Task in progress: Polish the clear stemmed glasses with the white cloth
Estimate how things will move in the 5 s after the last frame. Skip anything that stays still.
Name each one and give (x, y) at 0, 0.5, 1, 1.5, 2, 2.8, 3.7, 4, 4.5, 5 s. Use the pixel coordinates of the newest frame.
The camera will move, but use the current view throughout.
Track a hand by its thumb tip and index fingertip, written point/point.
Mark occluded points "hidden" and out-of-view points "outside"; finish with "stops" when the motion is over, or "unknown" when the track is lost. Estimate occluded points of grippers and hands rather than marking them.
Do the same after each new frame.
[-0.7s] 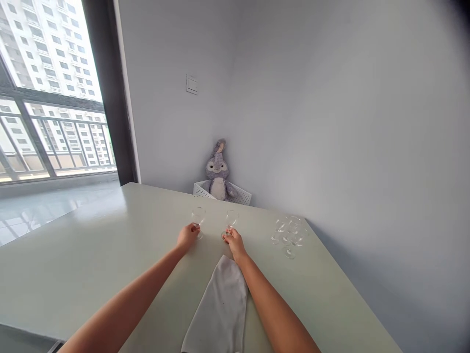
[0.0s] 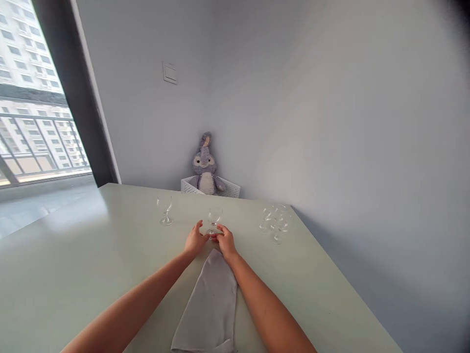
clear stemmed glass: (214, 223) (210, 225) (158, 220) stops
clear stemmed glass: (267, 220) (268, 220) (239, 221) (197, 238) (175, 238) (142, 235) stops
clear stemmed glass: (278, 228) (278, 228) (278, 228) (278, 228) (280, 231) (243, 227) (179, 216) stops
clear stemmed glass: (283, 217) (283, 217) (283, 217) (283, 217) (283, 217) (283, 217) (283, 217) (279, 218) (238, 220) (178, 228)
left hand: (208, 236)/(203, 223) (209, 234)/(210, 231) (163, 229)/(163, 228) (189, 248)/(184, 234) (184, 242)/(181, 238) (153, 245)/(146, 237) (147, 246)/(139, 240) (147, 246)/(139, 242) (145, 246)/(137, 242) (149, 244)/(144, 242)
right hand: (219, 237)/(217, 227) (258, 228)/(267, 222) (233, 227)/(234, 225) (208, 243)/(204, 233) (279, 239)/(285, 236) (237, 234)/(238, 232) (218, 225)/(221, 219) (273, 225)/(278, 223) (233, 224)/(233, 223) (174, 237)/(173, 233)

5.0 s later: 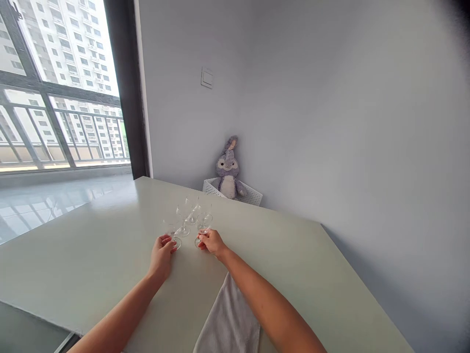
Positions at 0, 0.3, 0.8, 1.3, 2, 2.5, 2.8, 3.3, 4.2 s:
white cloth: (228, 322) (228, 322) (227, 319) (236, 259) (322, 272) (282, 261) (279, 261) (282, 250) (250, 271)
clear stemmed glass: (203, 228) (198, 228) (197, 227) (197, 227) (197, 227) (197, 227) (197, 227) (235, 231) (241, 247)
left hand: (176, 241)/(171, 238) (180, 240)/(176, 238) (177, 241)/(173, 237) (166, 239)/(160, 235) (164, 241)/(160, 236) (196, 237)/(192, 235) (196, 227)/(198, 225) (229, 225)/(231, 229) (253, 255)/(252, 246)
right hand: (198, 237)/(197, 233) (196, 237)/(194, 228) (221, 285)/(220, 277) (229, 253)/(234, 244) (315, 261)/(320, 266) (278, 250)/(278, 252) (271, 257)/(274, 252) (295, 248)/(290, 250) (251, 277)/(248, 261)

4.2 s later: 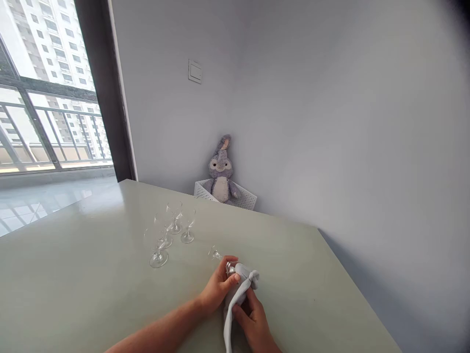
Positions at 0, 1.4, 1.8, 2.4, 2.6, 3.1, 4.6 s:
white cloth: (238, 292) (239, 305) (240, 306) (247, 301) (249, 300) (265, 264) (223, 331)
clear stemmed glass: (227, 265) (227, 273) (227, 273) (238, 275) (239, 279) (232, 251) (236, 247)
left hand: (239, 277)/(239, 264) (234, 272)/(241, 266) (237, 278)/(239, 258) (234, 283)/(241, 269) (237, 289)/(239, 273) (223, 267)/(224, 262) (226, 270)/(231, 267)
right hand: (236, 305)/(235, 281) (243, 297)/(235, 291) (241, 299)/(234, 294) unknown

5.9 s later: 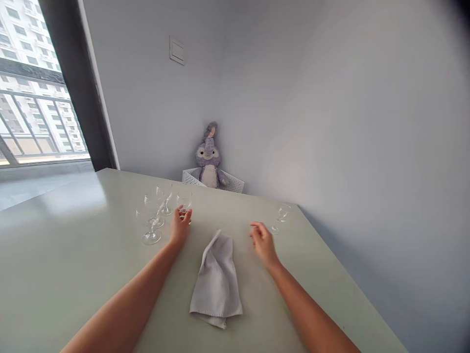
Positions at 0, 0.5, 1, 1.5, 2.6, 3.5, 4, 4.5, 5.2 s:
white cloth: (217, 282) (219, 265) (218, 254) (225, 258) (237, 272) (266, 227) (242, 242) (249, 251) (229, 272)
clear stemmed glass: (184, 206) (204, 214) (213, 223) (226, 233) (233, 248) (231, 234) (236, 253) (240, 250) (241, 234)
left hand: (191, 210)/(185, 206) (207, 221)/(200, 213) (213, 231)/(210, 216) (224, 242)/(229, 227) (226, 250)/(224, 258) (226, 242)/(220, 253) (230, 257)/(228, 257) (229, 257)/(237, 252) (231, 246)/(237, 236)
right hand: (244, 233)/(241, 226) (229, 231)/(225, 230) (226, 237)/(224, 222) (235, 246)/(231, 237) (239, 260)/(233, 251) (264, 241)/(251, 236) (242, 245)/(235, 242) (260, 232)/(253, 245) (235, 247)/(230, 245)

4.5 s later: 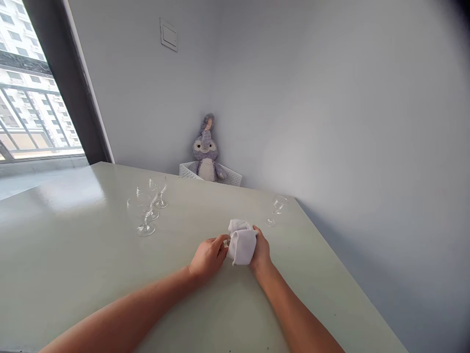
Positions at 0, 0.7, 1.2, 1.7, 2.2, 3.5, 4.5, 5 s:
white cloth: (242, 242) (220, 262) (223, 254) (216, 260) (218, 267) (218, 267) (211, 268) (226, 245)
clear stemmed glass: (140, 215) (140, 215) (140, 215) (140, 215) (140, 215) (140, 215) (141, 213) (202, 218)
clear stemmed glass: (232, 241) (233, 225) (209, 225) (193, 213) (206, 227) (263, 209) stops
left hand: (222, 248)/(230, 243) (223, 237)/(230, 228) (215, 228)/(211, 217) (203, 218)/(193, 207) (218, 235)/(209, 218) (221, 234)/(221, 221) (151, 216)/(135, 212) (205, 222)/(198, 205)
right hand: (253, 223)/(246, 236) (227, 238)/(223, 236) (231, 236)/(228, 235) (222, 246)/(217, 239) (231, 239)/(226, 233) (258, 216)/(255, 219) (205, 248)/(206, 244) (237, 225)/(233, 226)

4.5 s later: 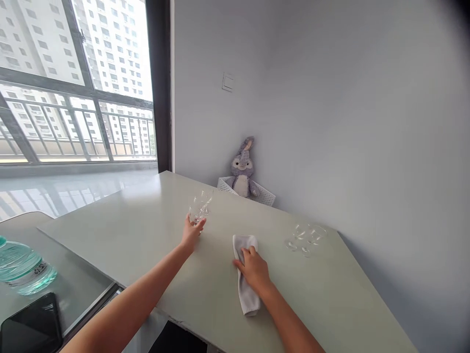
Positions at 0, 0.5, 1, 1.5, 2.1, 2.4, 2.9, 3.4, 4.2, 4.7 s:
white cloth: (246, 275) (262, 258) (242, 260) (249, 256) (247, 254) (246, 254) (244, 253) (244, 253) (257, 249) hidden
clear stemmed glass: (197, 216) (240, 229) (246, 239) (246, 237) (245, 237) (245, 236) (244, 237) (245, 235) (252, 242) (254, 249)
left hand: (204, 219)/(191, 213) (242, 234)/(238, 218) (251, 252)/(254, 235) (245, 234)/(249, 231) (245, 234)/(249, 232) (244, 233)/(246, 229) (245, 235)/(248, 231) (244, 232)/(249, 229) (248, 241)/(254, 237) (247, 250)/(248, 253)
right hand: (240, 257)/(240, 254) (272, 244)/(267, 243) (253, 247)/(248, 247) (260, 245)/(253, 245) (257, 247)/(251, 246) (258, 245)/(253, 246) (257, 245)/(252, 248) (257, 248)/(251, 248) (264, 242)/(258, 245) unknown

